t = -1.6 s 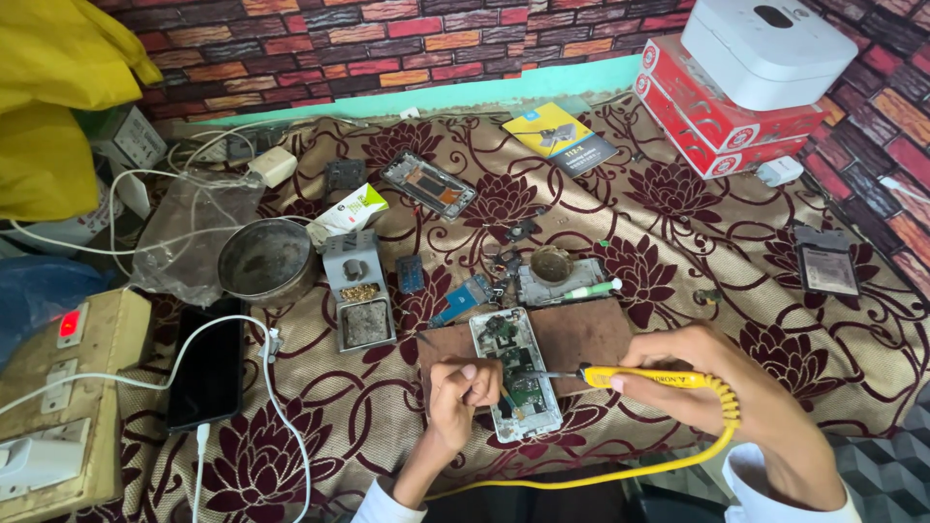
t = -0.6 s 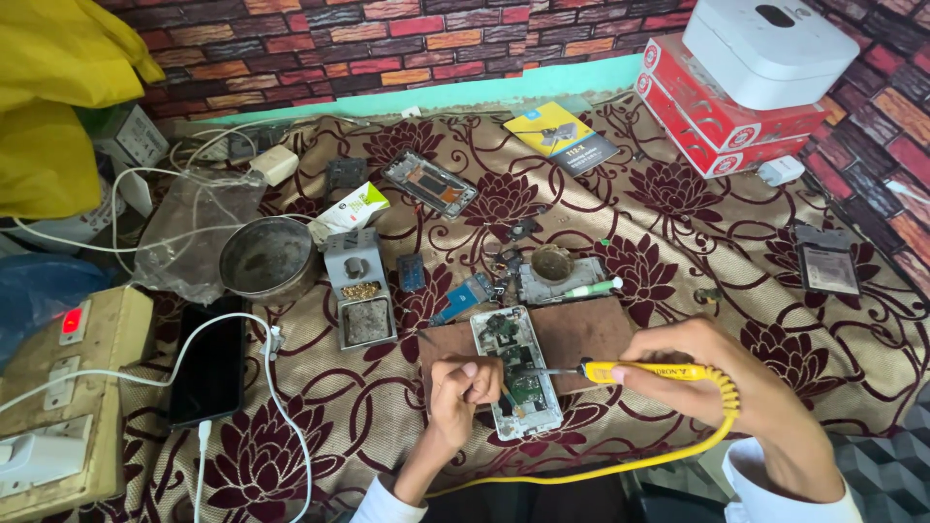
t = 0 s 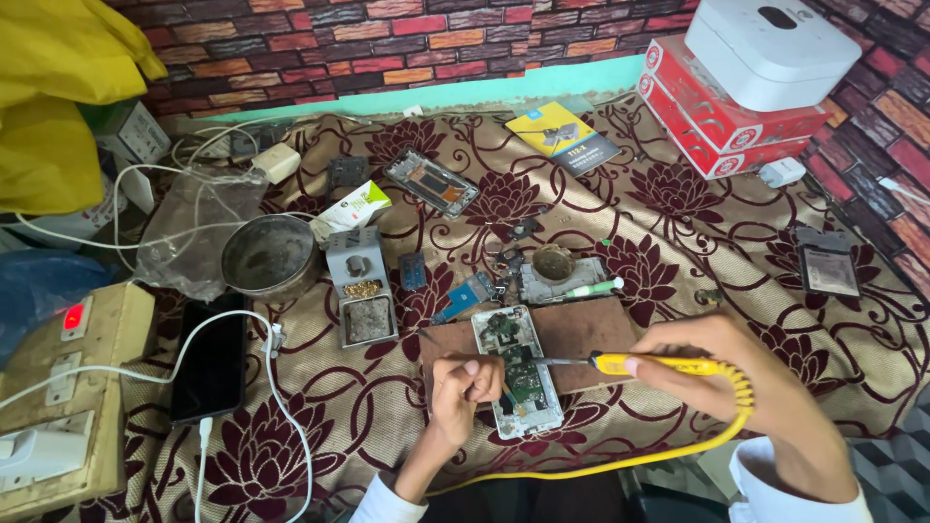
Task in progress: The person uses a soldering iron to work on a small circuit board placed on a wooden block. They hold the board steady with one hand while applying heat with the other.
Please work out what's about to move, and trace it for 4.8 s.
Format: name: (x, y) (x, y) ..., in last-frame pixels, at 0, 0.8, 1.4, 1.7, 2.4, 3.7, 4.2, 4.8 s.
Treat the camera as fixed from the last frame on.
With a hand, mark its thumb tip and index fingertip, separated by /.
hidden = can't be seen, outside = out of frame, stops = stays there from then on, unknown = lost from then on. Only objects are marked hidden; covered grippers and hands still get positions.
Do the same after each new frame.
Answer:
right hand: (639, 377)/(630, 366) (629, 377)/(618, 365) (629, 364)/(621, 352) (630, 355)/(628, 347) (627, 365)/(621, 356) (639, 351)/(654, 353) (641, 365)/(653, 365) (640, 365)/(646, 367)

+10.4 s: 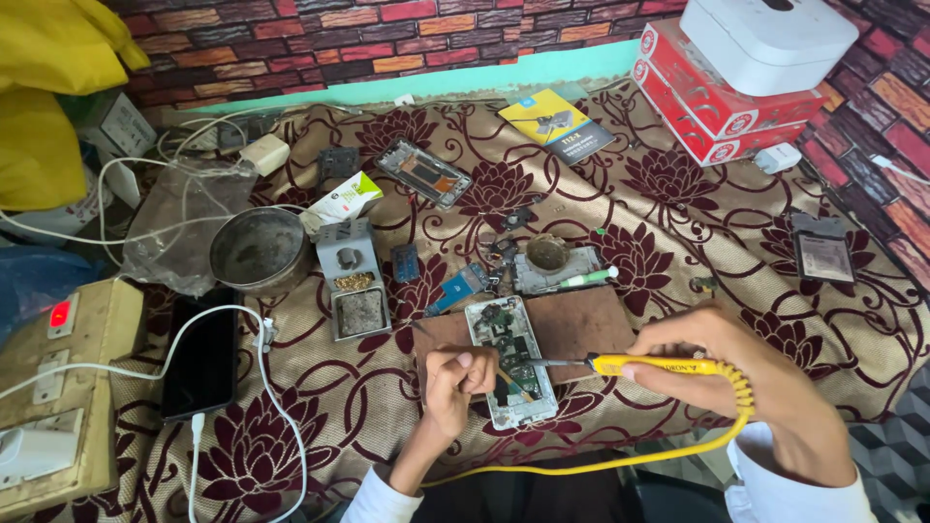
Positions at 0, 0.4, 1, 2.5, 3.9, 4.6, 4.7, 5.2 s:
yellow soldering iron: (628, 365) (627, 362) (628, 362) (609, 342) stops
right hand: (632, 378)/(636, 378) (638, 375)/(642, 377) (638, 374)/(639, 372) (616, 347)/(617, 344) (615, 357)/(618, 356) (611, 351)/(621, 347) (613, 353)/(621, 354) (614, 354)/(621, 355)

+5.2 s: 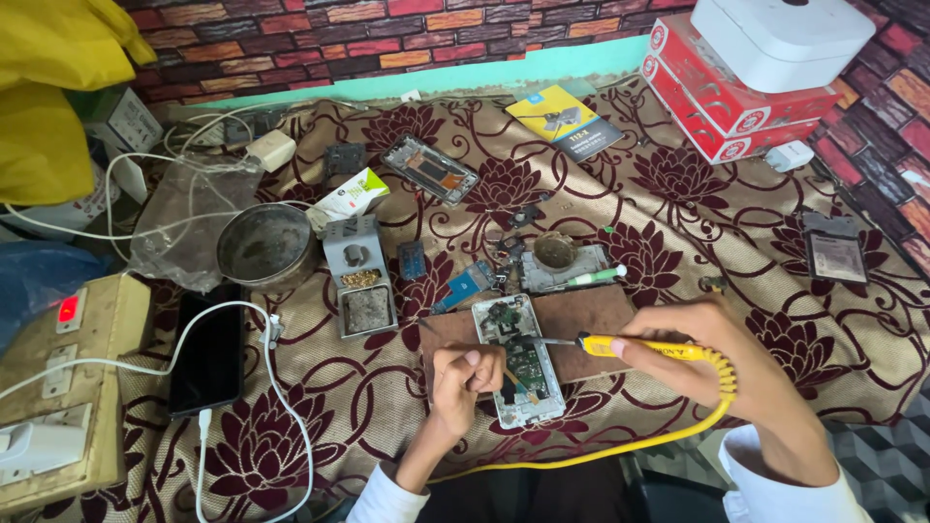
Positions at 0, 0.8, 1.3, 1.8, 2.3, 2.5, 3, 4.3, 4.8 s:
yellow soldering iron: (618, 347) (611, 348) (613, 348) (643, 351) (637, 352) (637, 348) (638, 354) stops
right hand: (621, 354)/(629, 354) (616, 354)/(621, 354) (620, 354)/(621, 352) (648, 359)/(653, 351) (645, 361)/(661, 365) (645, 349)/(660, 353) (646, 366)/(653, 366) (640, 369)/(639, 368) (640, 370)/(639, 366)

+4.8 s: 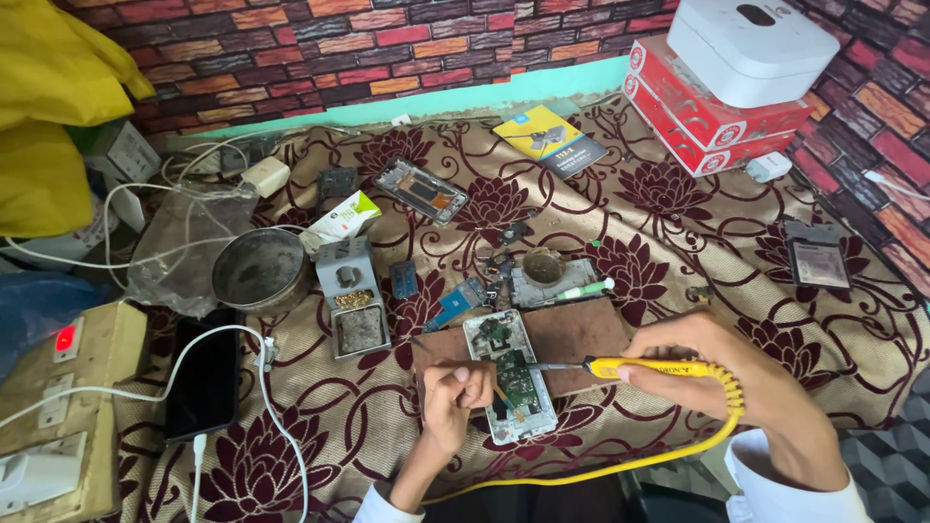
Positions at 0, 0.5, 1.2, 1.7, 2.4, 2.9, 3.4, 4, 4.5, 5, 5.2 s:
yellow soldering iron: (625, 368) (625, 370) (623, 365) (625, 367) (616, 353) (609, 357) (616, 356) (617, 368) stops
right hand: (629, 379)/(628, 376) (627, 383)/(626, 375) (632, 376)/(645, 376) (632, 386)/(622, 377) (619, 370)/(613, 355) (616, 372)/(605, 354) (620, 369)/(613, 354) (623, 377)/(615, 370) (622, 365)/(629, 358) (620, 379)/(614, 372) (624, 374)/(624, 374)

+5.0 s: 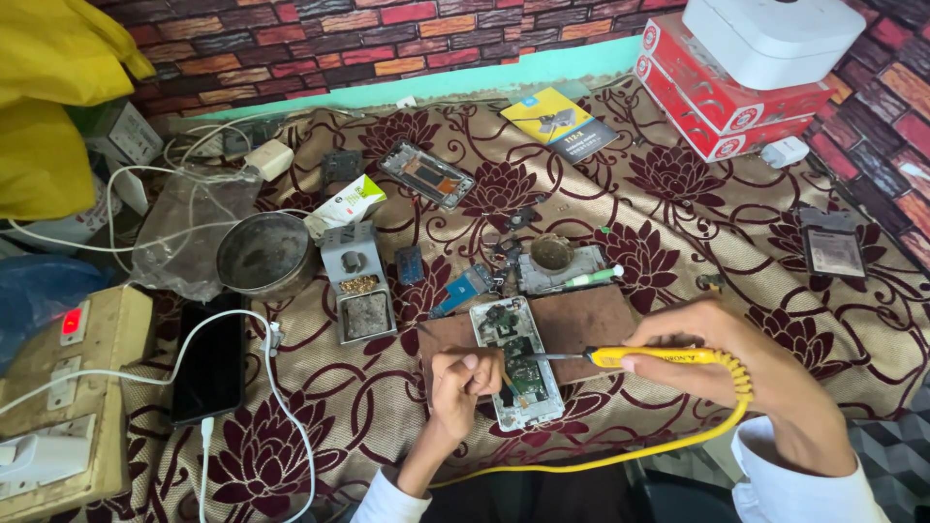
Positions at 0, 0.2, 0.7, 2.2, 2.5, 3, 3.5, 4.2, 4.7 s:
right hand: (632, 370)/(625, 361) (635, 364)/(636, 364) (646, 359)/(649, 359) (640, 366)/(649, 367) (643, 365)/(659, 362) (636, 354)/(655, 361) (638, 369)/(635, 366) (642, 366)/(647, 365) (637, 346)/(665, 359)

